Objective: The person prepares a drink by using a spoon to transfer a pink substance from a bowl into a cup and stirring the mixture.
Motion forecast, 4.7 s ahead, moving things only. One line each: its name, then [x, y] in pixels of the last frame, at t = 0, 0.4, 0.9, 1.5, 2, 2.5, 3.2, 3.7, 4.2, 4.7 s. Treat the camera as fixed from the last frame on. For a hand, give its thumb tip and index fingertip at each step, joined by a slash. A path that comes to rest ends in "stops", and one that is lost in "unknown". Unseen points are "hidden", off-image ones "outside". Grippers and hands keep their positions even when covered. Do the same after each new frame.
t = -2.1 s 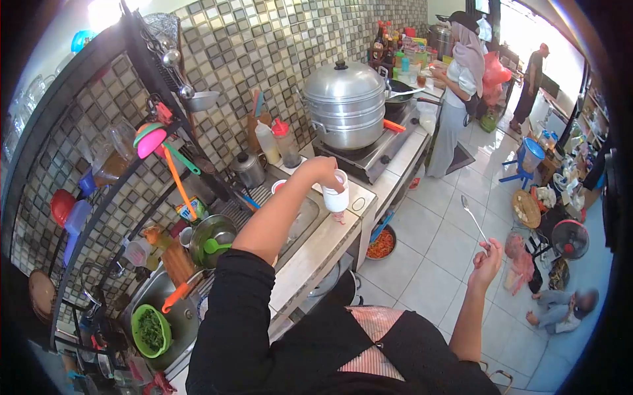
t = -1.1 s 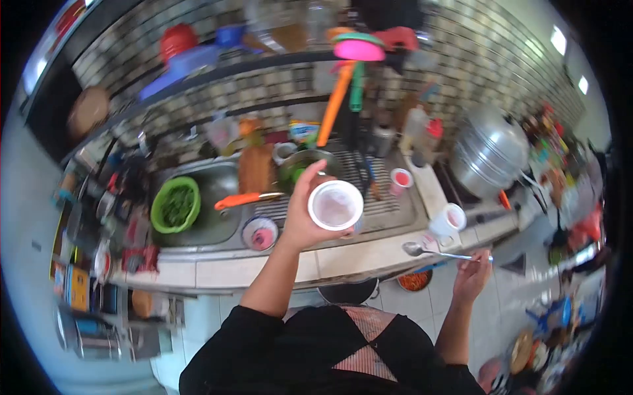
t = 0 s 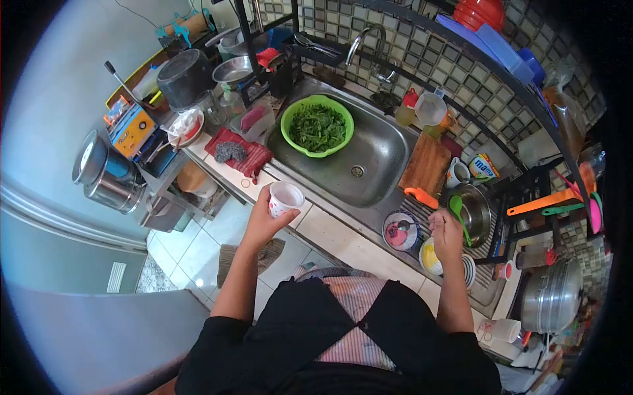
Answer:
patterned white plastic cup: [285, 199] [353, 243] [387, 229] [381, 229] [288, 268] [224, 323] [277, 297] [355, 274] [347, 271] [350, 272]
stack of white plastic cups: [502, 330] [502, 330] [504, 330] [503, 306] [391, 241] [283, 191] stops
long metal spoon: [417, 224] [504, 265] hidden hidden hidden hidden [396, 231] [443, 249] [429, 243] [425, 232]
left hand: [297, 213]/[282, 187] [363, 257]/[354, 236] [396, 243]/[388, 220] [393, 242]/[380, 220] [308, 272]/[289, 257] [239, 320]/[222, 315] [297, 297]/[275, 287] [372, 287]/[361, 264] [361, 278]/[348, 261] [364, 279]/[354, 266]
right hand: [438, 214]/[432, 221] [521, 250]/[508, 261] [516, 331]/[519, 330] [512, 308]/[511, 298] [417, 234]/[402, 220] [286, 185]/[284, 184] [388, 179]/[365, 176] [457, 212]/[446, 228] [448, 208]/[434, 222] [439, 202]/[428, 213]

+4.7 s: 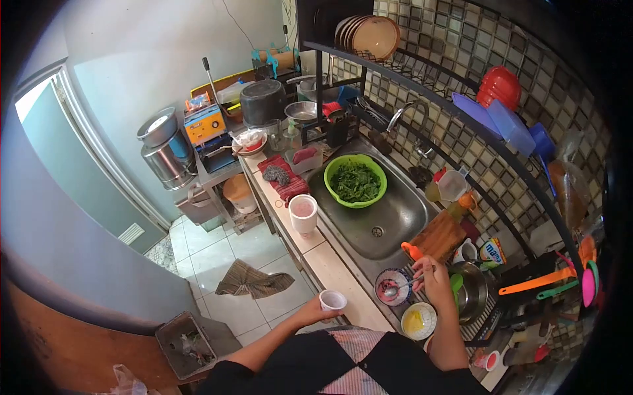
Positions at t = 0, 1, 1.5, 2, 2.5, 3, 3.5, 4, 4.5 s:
patterned white plastic cup: [332, 303] [373, 298] [366, 289] [342, 284] [348, 286] [348, 286] [350, 286] [346, 283] [358, 275]
long metal spoon: [408, 283] [415, 287] [411, 282] [410, 279] [398, 290] [399, 289] [401, 287] [409, 283] [387, 284]
left hand: [341, 313]/[338, 300] [381, 298]/[387, 278] [372, 294]/[379, 272] [343, 283]/[350, 277] [350, 287]/[354, 280] [350, 287]/[354, 280] [354, 293]/[355, 278] [352, 291]/[351, 277] [363, 286]/[359, 264]
right hand: [426, 258]/[416, 268] [446, 262]/[430, 269] [435, 272]/[430, 269] [429, 278]/[424, 275] [400, 305]/[398, 301] [407, 303]/[405, 299] [409, 289]/[409, 287] [428, 281]/[428, 275] [405, 291]/[402, 289]

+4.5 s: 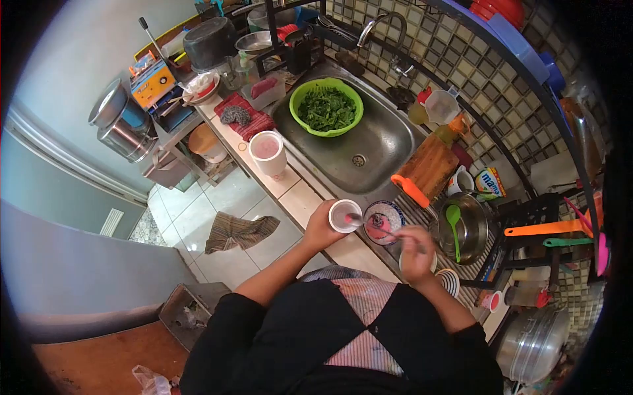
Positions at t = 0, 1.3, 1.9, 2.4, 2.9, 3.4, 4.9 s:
long metal spoon: [381, 230] [355, 216] [355, 227] [422, 222] [465, 242] [462, 245] [461, 248]
right hand: [403, 237]/[399, 234] [358, 226]/[359, 220] [357, 250]/[361, 244] [476, 217]/[459, 218] [492, 263]/[482, 260] [485, 262]/[477, 259] [483, 262]/[475, 258]

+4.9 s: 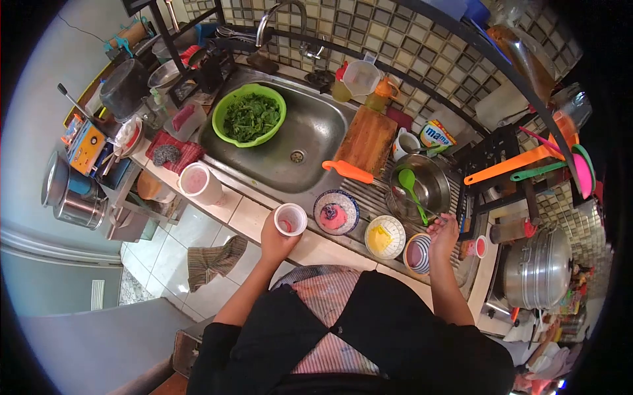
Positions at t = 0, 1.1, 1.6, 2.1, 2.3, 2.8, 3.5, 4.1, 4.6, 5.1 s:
long metal spoon: [425, 209] [356, 177] [316, 207] [295, 229] [292, 225] [297, 229] [298, 238] [298, 219] [296, 218] [297, 236]
right hand: [453, 216]/[443, 215] [415, 155]/[399, 164] [348, 188]/[341, 197] [311, 247]/[308, 236] [309, 247]/[307, 236] [312, 231]/[308, 225] [305, 243]/[305, 237] [319, 227]/[319, 223] [322, 225]/[320, 223] [307, 243]/[308, 238]

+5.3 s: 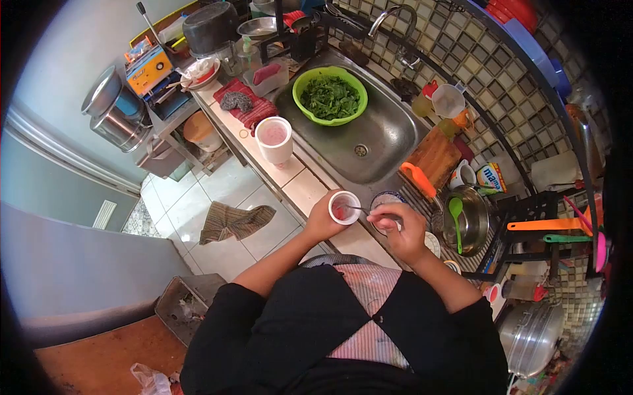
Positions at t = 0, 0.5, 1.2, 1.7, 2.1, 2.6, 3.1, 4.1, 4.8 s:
long metal spoon: [368, 211] [368, 215] [368, 221] [379, 211] [354, 221] [351, 214] [345, 212] [353, 206] [370, 212]
right hand: [376, 223]/[377, 218] [372, 228]/[373, 226] [380, 224]/[380, 223] [394, 218]/[391, 218] [359, 226]/[361, 221] [354, 221]/[354, 215] [349, 207]/[350, 204] [356, 202]/[357, 203] [408, 211]/[399, 212]

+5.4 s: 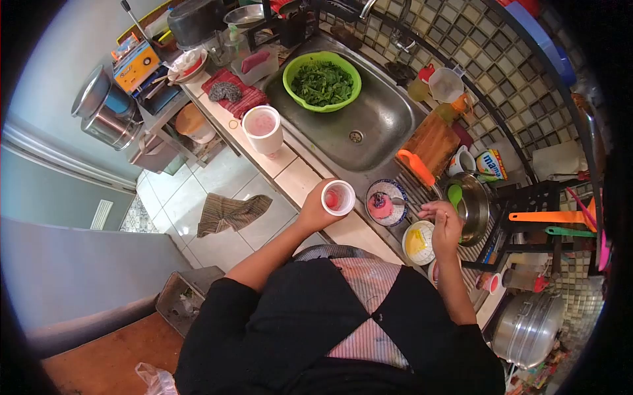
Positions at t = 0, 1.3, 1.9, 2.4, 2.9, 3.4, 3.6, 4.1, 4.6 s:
long metal spoon: [415, 207] [402, 219] [410, 205] [414, 208] [414, 210] [408, 214] [416, 211] [390, 206] [354, 194]
right hand: [441, 208]/[431, 208] [404, 226]/[407, 222] [432, 205]/[426, 208] [458, 195]/[445, 200] [449, 202]/[436, 207] [434, 207]/[426, 212] [455, 198]/[443, 204] [438, 190]/[426, 198] [353, 188]/[352, 188]

